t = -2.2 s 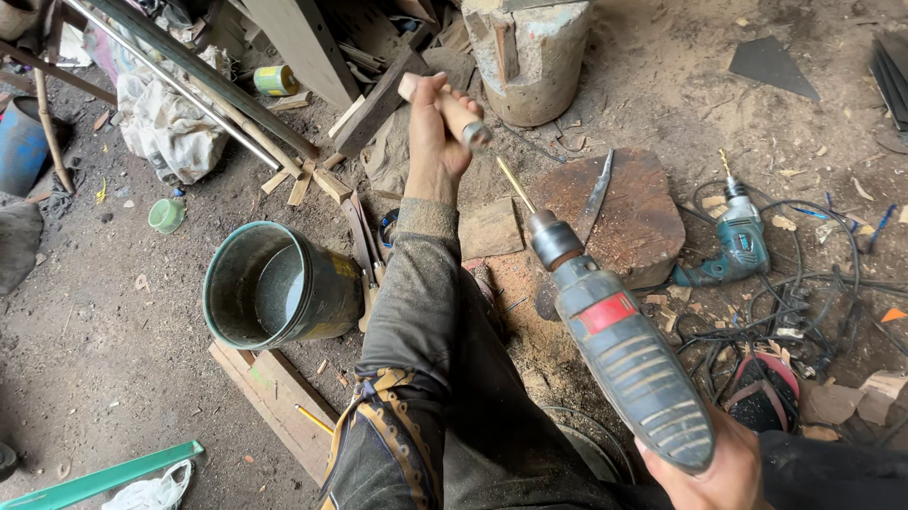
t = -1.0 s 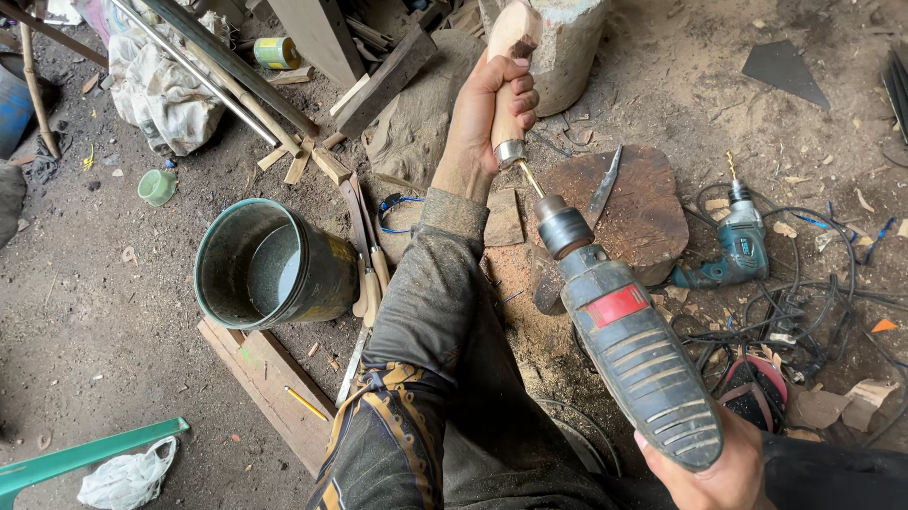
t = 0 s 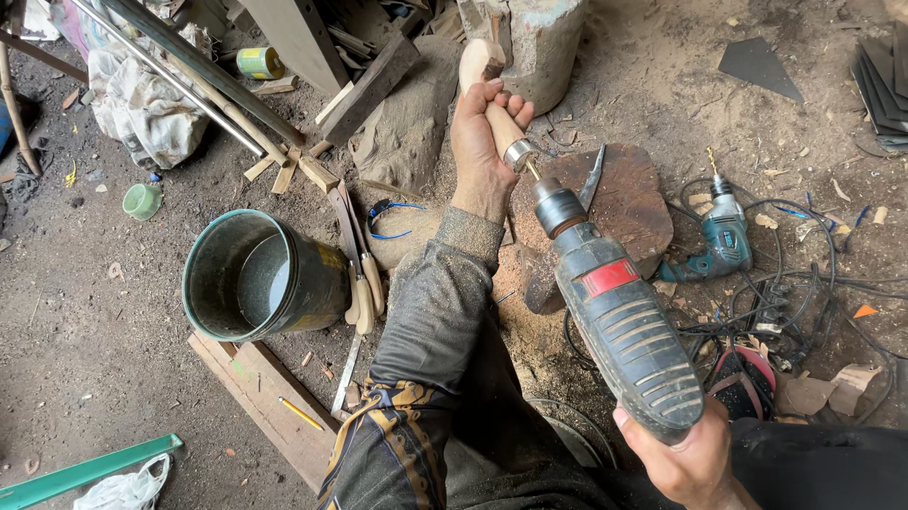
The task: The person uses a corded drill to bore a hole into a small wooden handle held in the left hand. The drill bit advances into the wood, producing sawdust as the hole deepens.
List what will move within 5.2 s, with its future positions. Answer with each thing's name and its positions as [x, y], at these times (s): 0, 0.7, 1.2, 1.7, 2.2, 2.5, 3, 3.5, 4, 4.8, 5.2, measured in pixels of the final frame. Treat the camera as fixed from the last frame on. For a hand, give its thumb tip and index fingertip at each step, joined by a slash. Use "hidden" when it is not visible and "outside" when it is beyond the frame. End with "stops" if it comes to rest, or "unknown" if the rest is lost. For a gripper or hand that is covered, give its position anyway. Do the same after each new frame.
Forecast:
wooden handle with metal ferrule: [495, 109] [509, 116] [506, 109] [504, 101] [494, 85] [488, 110] [505, 125] [496, 120] [497, 121] [493, 119] [473, 124]
gray corded drill with red label: [619, 306] [605, 309] [609, 311] [613, 312] [621, 325] [612, 326] [619, 310] [611, 322] [601, 322] [631, 311] [608, 324]
left hand: [492, 83]/[495, 83] [504, 91]/[506, 98] [504, 79]/[503, 90] [497, 71]/[497, 95] [480, 55]/[490, 44] [484, 57]/[489, 74] [503, 73]/[502, 87] [488, 73]/[490, 86] [489, 75]/[491, 88] [488, 78]/[488, 89] [456, 80]/[462, 94]
right hand: [626, 416]/[626, 394] [624, 409]/[639, 379] [631, 414]/[639, 374] [627, 417]/[634, 384] [643, 432]/[652, 385] [644, 426]/[656, 378] [638, 414]/[643, 386] [629, 423]/[633, 387] [622, 420]/[647, 375] [644, 420]/[642, 396] [622, 431]/[621, 406]

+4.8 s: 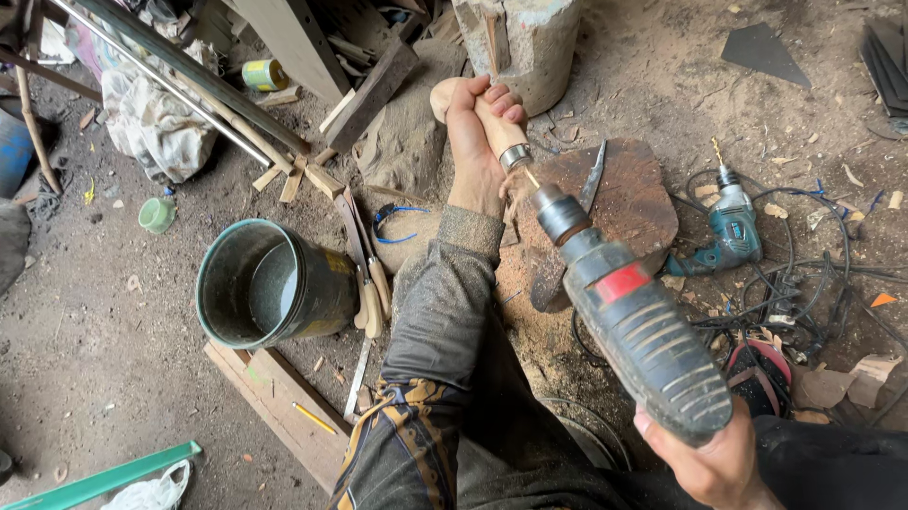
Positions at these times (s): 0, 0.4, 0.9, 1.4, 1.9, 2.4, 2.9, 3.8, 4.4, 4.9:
wooden handle with metal ferrule: [488, 120] [468, 126] stops
gray corded drill with red label: [633, 309] [610, 323] [641, 306] [633, 306] [622, 308] stops
left hand: [481, 80]/[481, 91] [449, 84]/[455, 97] [455, 85]/[459, 99] [454, 88]/[459, 101] [446, 90]/[451, 103] stops
right hand: [649, 419]/[647, 395] [627, 431]/[626, 405] [654, 427]/[641, 394] [636, 424]/[632, 398] [623, 426]/[619, 407] [637, 426]/[629, 404] [634, 423]/[627, 402] [638, 426]/[630, 405] [630, 426]/[623, 402] [629, 426]/[624, 408]

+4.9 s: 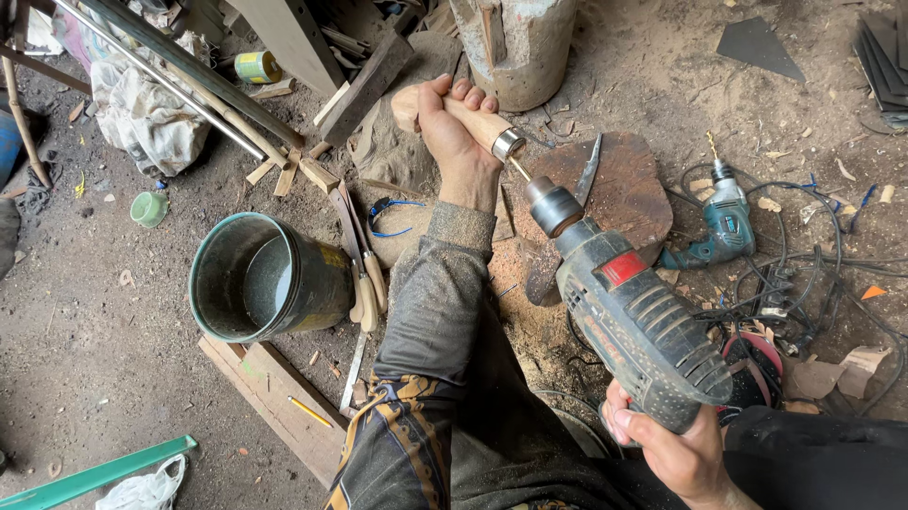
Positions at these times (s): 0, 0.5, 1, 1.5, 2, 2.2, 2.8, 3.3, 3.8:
wooden handle with metal ferrule: [463, 119] [479, 120] [479, 123] [468, 117] [450, 125] [467, 124] [480, 131] [477, 139] [479, 146]
gray corded drill with red label: [624, 299] [608, 300] [611, 301] [607, 319] [607, 326] [612, 307] [588, 317] [583, 325] [660, 321]
left hand: [443, 78]/[448, 89] [468, 77]/[471, 88] [469, 76]/[472, 86] [455, 80]/[458, 89] [435, 77]/[437, 91] [450, 83]/[455, 96] [483, 87]/[490, 93] [492, 103]/[487, 109] [472, 99]/[479, 115]
right hand: [627, 417]/[622, 400] [620, 411]/[615, 385] [621, 409]/[621, 394] [627, 427]/[625, 404] [632, 436]/[635, 409] [628, 418]/[626, 394] [622, 420]/[628, 383] [621, 430]/[626, 389] [695, 436]/[685, 405]

